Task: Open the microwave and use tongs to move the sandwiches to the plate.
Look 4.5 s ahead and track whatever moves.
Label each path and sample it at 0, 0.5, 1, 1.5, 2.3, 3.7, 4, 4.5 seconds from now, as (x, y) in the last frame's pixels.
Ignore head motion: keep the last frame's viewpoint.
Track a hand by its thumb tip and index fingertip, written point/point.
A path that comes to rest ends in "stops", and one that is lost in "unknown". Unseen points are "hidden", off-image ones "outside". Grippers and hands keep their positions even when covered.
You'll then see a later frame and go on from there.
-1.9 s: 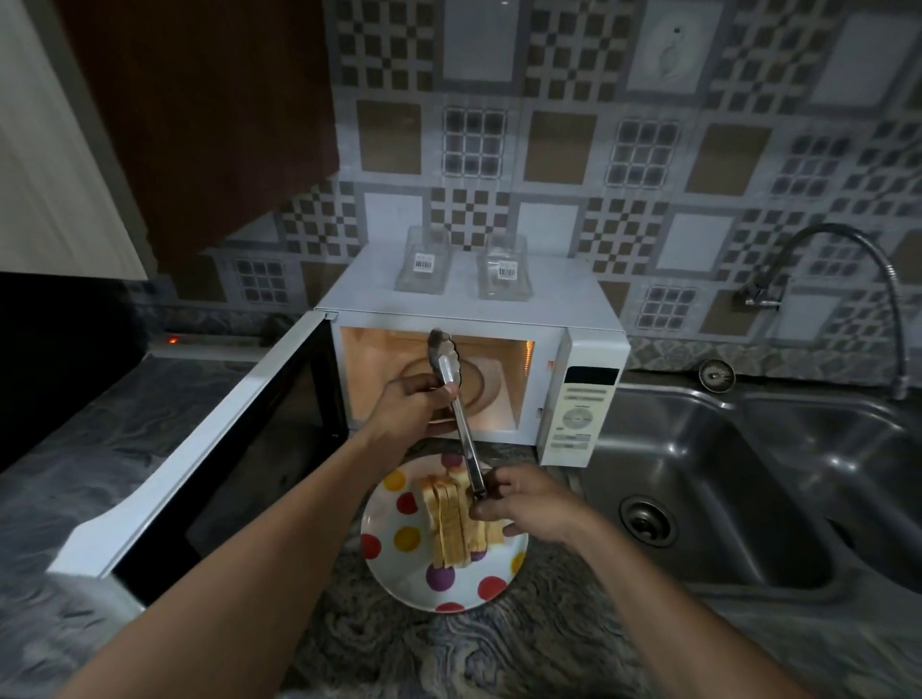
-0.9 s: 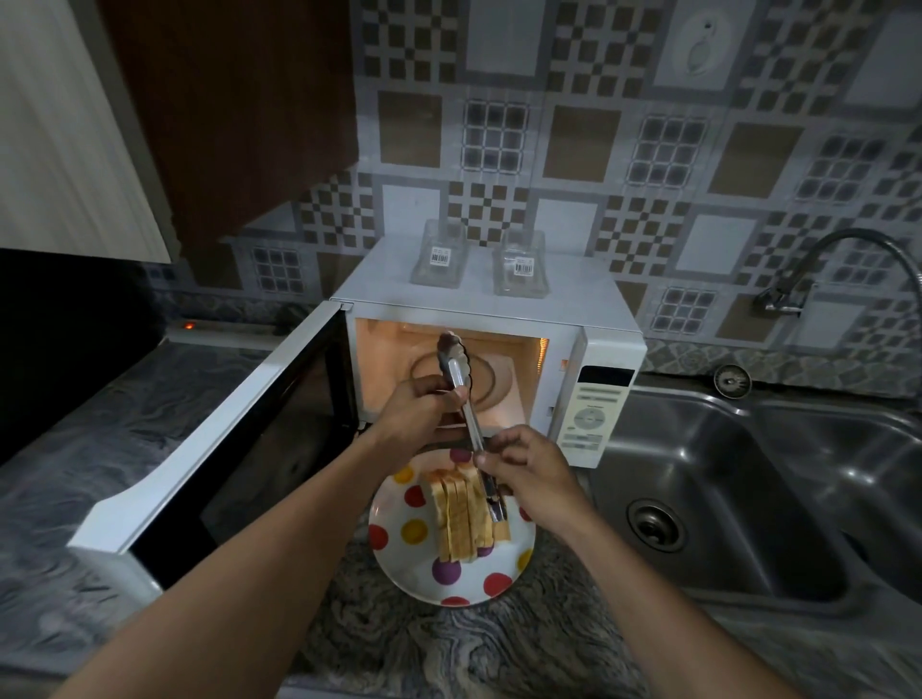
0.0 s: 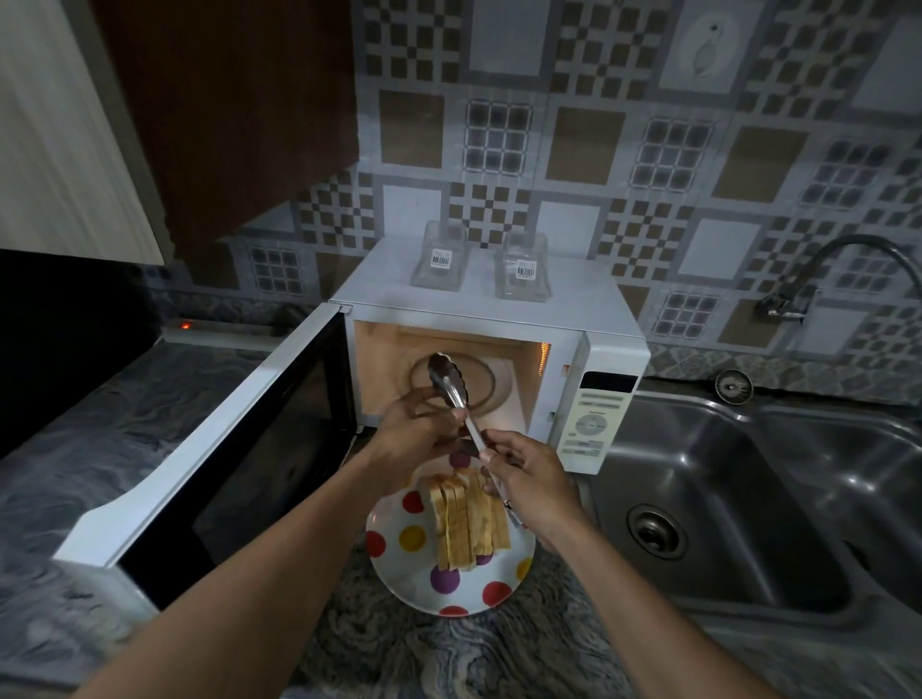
metal tongs: (475, 435) (465, 436) (429, 469) (398, 521) (416, 522) (410, 510) stops
left hand: (463, 415)/(454, 402) (456, 431)/(468, 445) (427, 441)/(435, 444) (398, 487)/(401, 500) (421, 501)/(404, 511) (385, 505)/(380, 487) (385, 504)/(383, 469) (380, 498)/(383, 459)
right hand: (484, 453)/(479, 431) (475, 464)/(468, 449) (508, 457)/(503, 447) (517, 511)/(519, 488) (519, 518)/(520, 494) (509, 520)/(514, 489) (510, 517)/(517, 482) (521, 532)/(530, 482)

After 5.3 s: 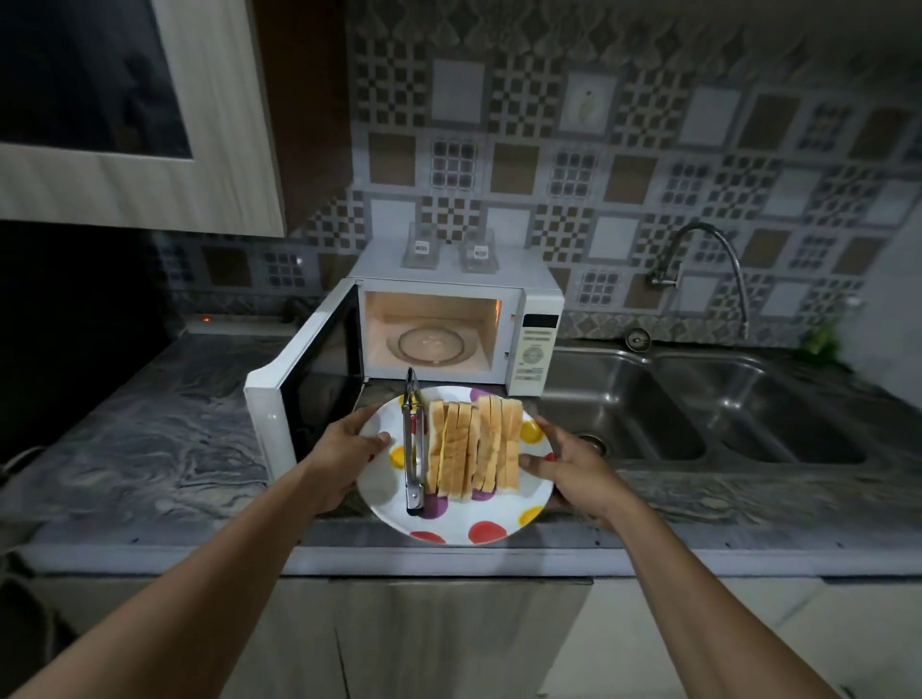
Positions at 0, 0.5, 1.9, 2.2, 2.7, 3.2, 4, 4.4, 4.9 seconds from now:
polka-dot plate with sandwiches: (457, 466) (379, 559) (34, 488) (94, 450) (157, 436) (192, 435) (202, 441) (199, 438) (209, 427)
left hand: (389, 440)/(392, 411) (277, 533)/(285, 492) outside (22, 431)/(37, 406) (107, 417)/(112, 400) (150, 419)/(153, 404) (165, 423)/(165, 409) (156, 424)/(161, 411) (144, 378)/(151, 358)
right hand: (519, 461)/(525, 420) (466, 546)/(466, 481) (119, 472)/(114, 435) (159, 438)/(168, 402) (207, 429)/(224, 406) (232, 427)/(245, 407) (239, 427)/(254, 411) (247, 421)/(263, 409) (205, 403)/(232, 390)

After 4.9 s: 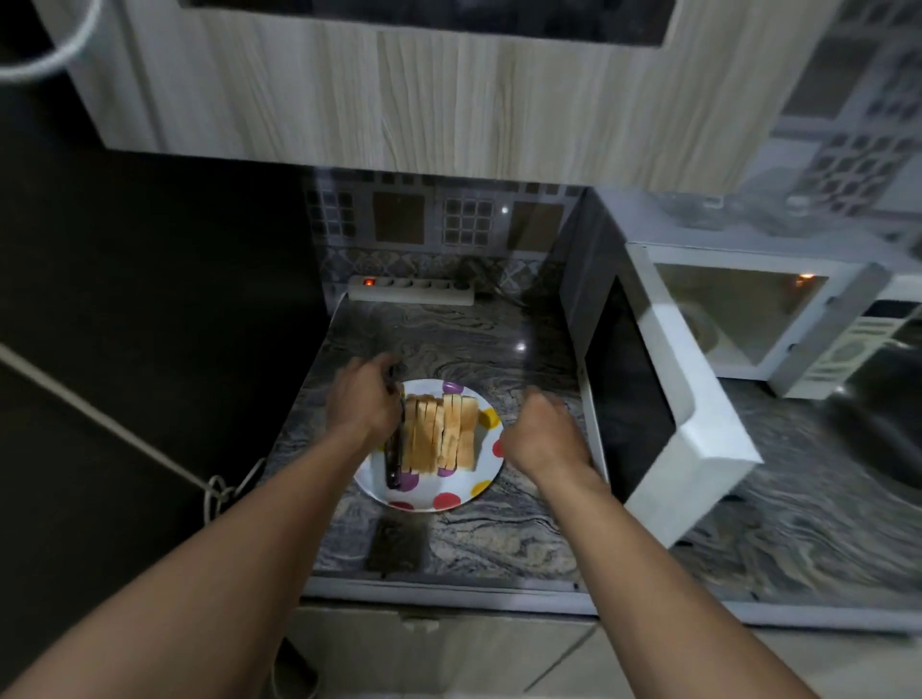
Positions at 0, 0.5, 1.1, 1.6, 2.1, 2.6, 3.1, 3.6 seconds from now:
white microwave door: (651, 386) (651, 379) (676, 407) (741, 381) (741, 345) (727, 327) stops
left hand: (395, 383)/(394, 354) (572, 318)/(580, 300) (715, 338)/(715, 305) (801, 337)/(771, 292) (807, 309)/(774, 268) (785, 270)/(759, 230) (775, 267)/(743, 231) (776, 263)/(732, 243)
right hand: (500, 428)/(519, 406) (617, 403)/(628, 352) (786, 430)/(814, 356) outside (901, 326)/(915, 266) (845, 274)/(866, 240) (834, 272)/(843, 241) (834, 271)/(834, 255)

